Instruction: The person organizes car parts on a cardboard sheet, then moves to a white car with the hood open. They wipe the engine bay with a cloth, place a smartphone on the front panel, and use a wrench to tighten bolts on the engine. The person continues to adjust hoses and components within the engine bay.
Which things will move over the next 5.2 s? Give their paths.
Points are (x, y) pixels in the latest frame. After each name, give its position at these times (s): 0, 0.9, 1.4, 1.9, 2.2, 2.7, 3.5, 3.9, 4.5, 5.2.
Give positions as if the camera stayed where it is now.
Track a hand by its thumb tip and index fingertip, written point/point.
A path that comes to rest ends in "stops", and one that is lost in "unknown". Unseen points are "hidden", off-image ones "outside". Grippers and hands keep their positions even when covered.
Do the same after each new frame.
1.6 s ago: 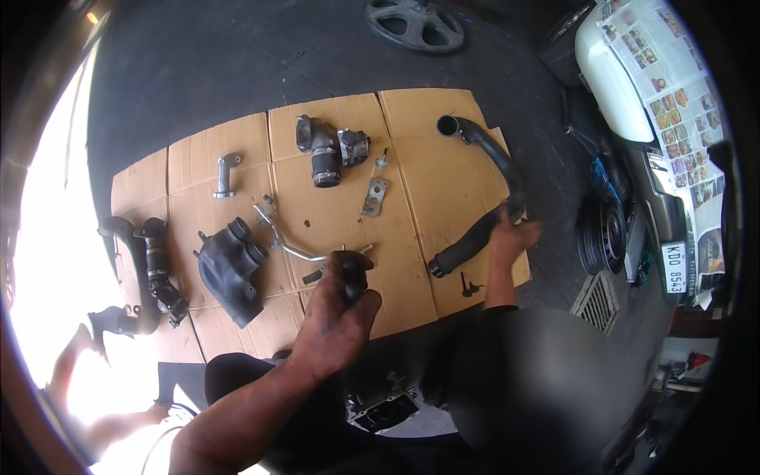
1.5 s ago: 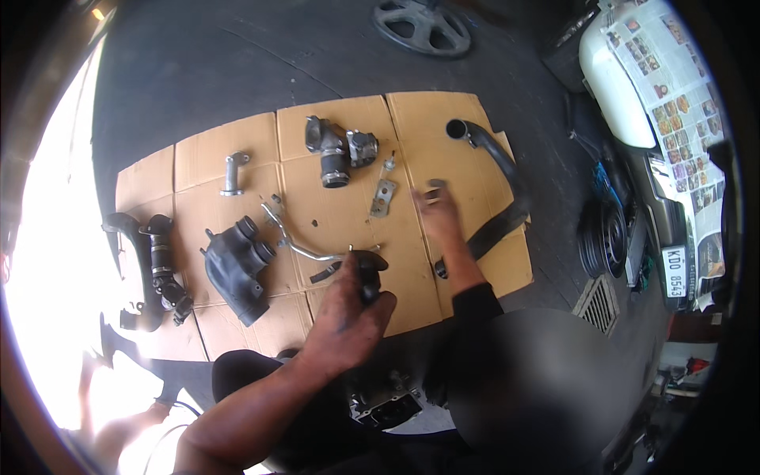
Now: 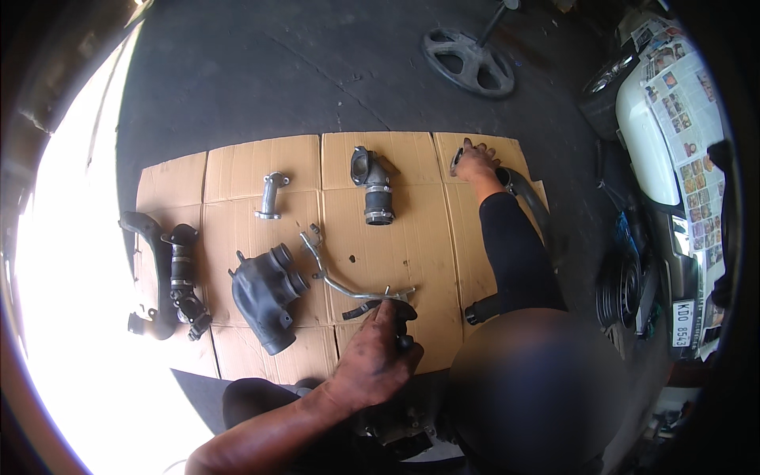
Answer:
left hand: (409, 348)/(408, 315) (422, 344)/(421, 315) (422, 337)/(422, 307) (581, 448)/(588, 418) unknown
right hand: (453, 168)/(465, 137) (428, 236)/(445, 206) (346, 303)/(349, 284) (600, 406)/(590, 384) unknown

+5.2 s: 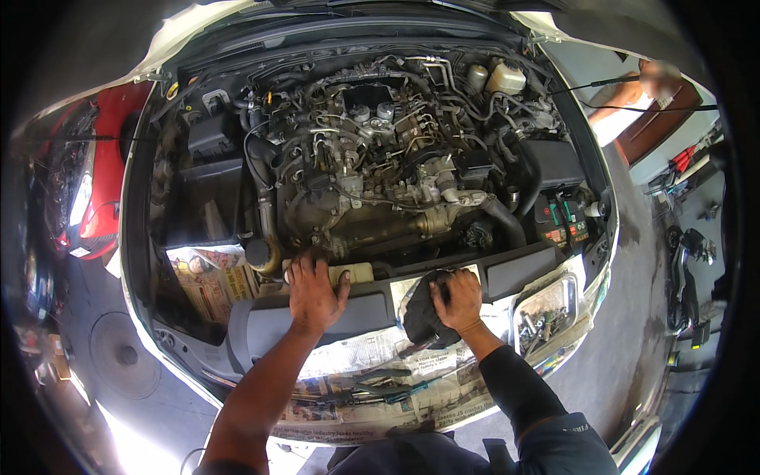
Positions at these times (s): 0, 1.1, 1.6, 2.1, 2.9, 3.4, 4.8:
black and blue-white cloth: (427, 312) (425, 313) (352, 285) (345, 282) (330, 198) (351, 204) (347, 208)
smartphone: (215, 221) (215, 221) (215, 221) (215, 221) (215, 221) (215, 221) (326, 295)
left hand: (343, 275)/(322, 259) (340, 278)/(324, 268) (347, 304)/(321, 266) (350, 305)/(322, 266) (357, 229)/(338, 205) (367, 238)/(362, 226) (345, 323)/(302, 297)
right hand: (434, 286)/(443, 280) (431, 281)/(439, 274) (334, 247)/(333, 241) (310, 256)/(304, 246) (353, 202)/(332, 197) (359, 215)/(347, 194) (348, 183)/(338, 180)

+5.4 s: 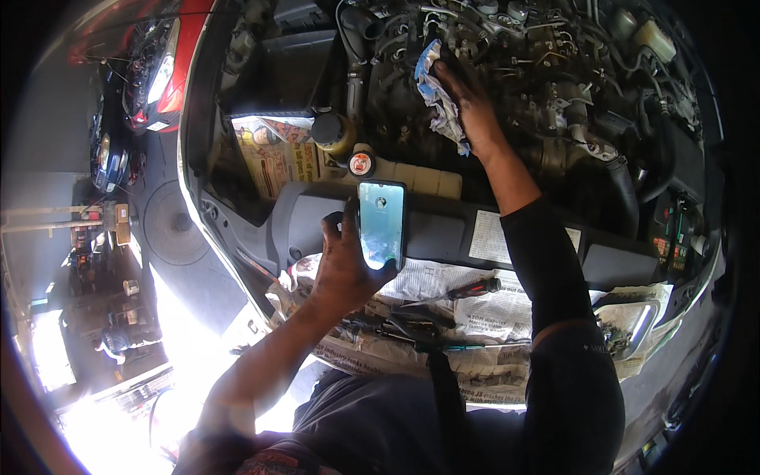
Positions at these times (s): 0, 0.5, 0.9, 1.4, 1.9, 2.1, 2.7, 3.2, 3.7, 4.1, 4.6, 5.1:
black and blue-white cloth: (439, 99) (435, 101) (436, 100) (441, 98) (438, 102) (456, 98) (566, 253) (563, 255) (561, 256) stops
smartphone: (381, 224) (380, 229) (392, 233) (389, 268) stops
left hand: (390, 265)/(348, 200) (390, 264)/(353, 202) (402, 261)/(358, 207) (361, 251)/(352, 210) (315, 200)/(309, 173) (319, 198)/(312, 170) (326, 197)/(314, 171) (322, 203)/(313, 174) (324, 204)/(313, 175) (322, 204)/(311, 174) stops
right hand: (440, 67)/(436, 58) (434, 69)/(426, 66) (435, 67)/(424, 69) (439, 65)/(432, 60) (429, 81)/(427, 73) (453, 78)/(455, 67) (556, 255)/(591, 243) (544, 262)/(580, 244) (543, 262)/(579, 244) (541, 263)/(577, 244) stops

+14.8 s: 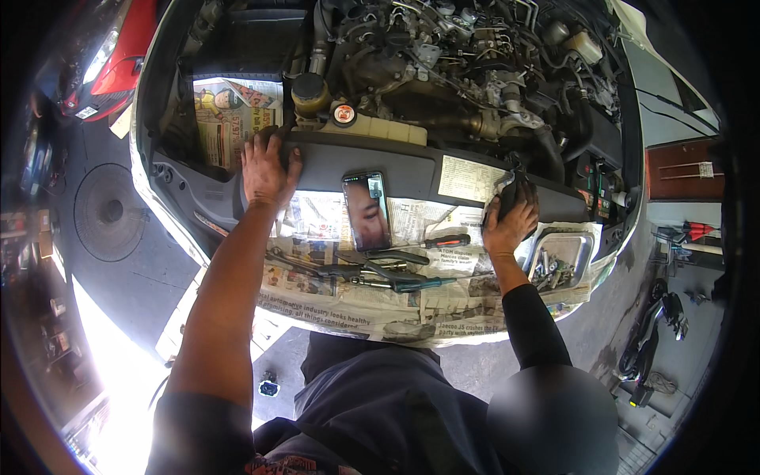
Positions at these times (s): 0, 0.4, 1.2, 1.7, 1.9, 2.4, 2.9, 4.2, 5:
dark-handled pliers: (391, 258) (391, 258) (391, 258) (391, 258) (391, 258) (391, 258) (395, 266) (431, 62) (423, 25)
left hand: (294, 151)/(279, 129) (292, 157)/(280, 129) (288, 163)/(278, 134) (289, 163)/(277, 135) (288, 163)/(275, 136) (276, 157)/(261, 135) (283, 152)/(267, 132) (290, 173)/(283, 138) (291, 174)/(279, 141)
right hand: (496, 200)/(524, 184) (493, 203)/(521, 189) (489, 209)/(518, 190) (487, 211)/(516, 192) (486, 211)/(515, 193) (489, 202)/(518, 184) (405, 284)/(408, 258) (429, 99)/(417, 86) (435, 57)/(439, 34)

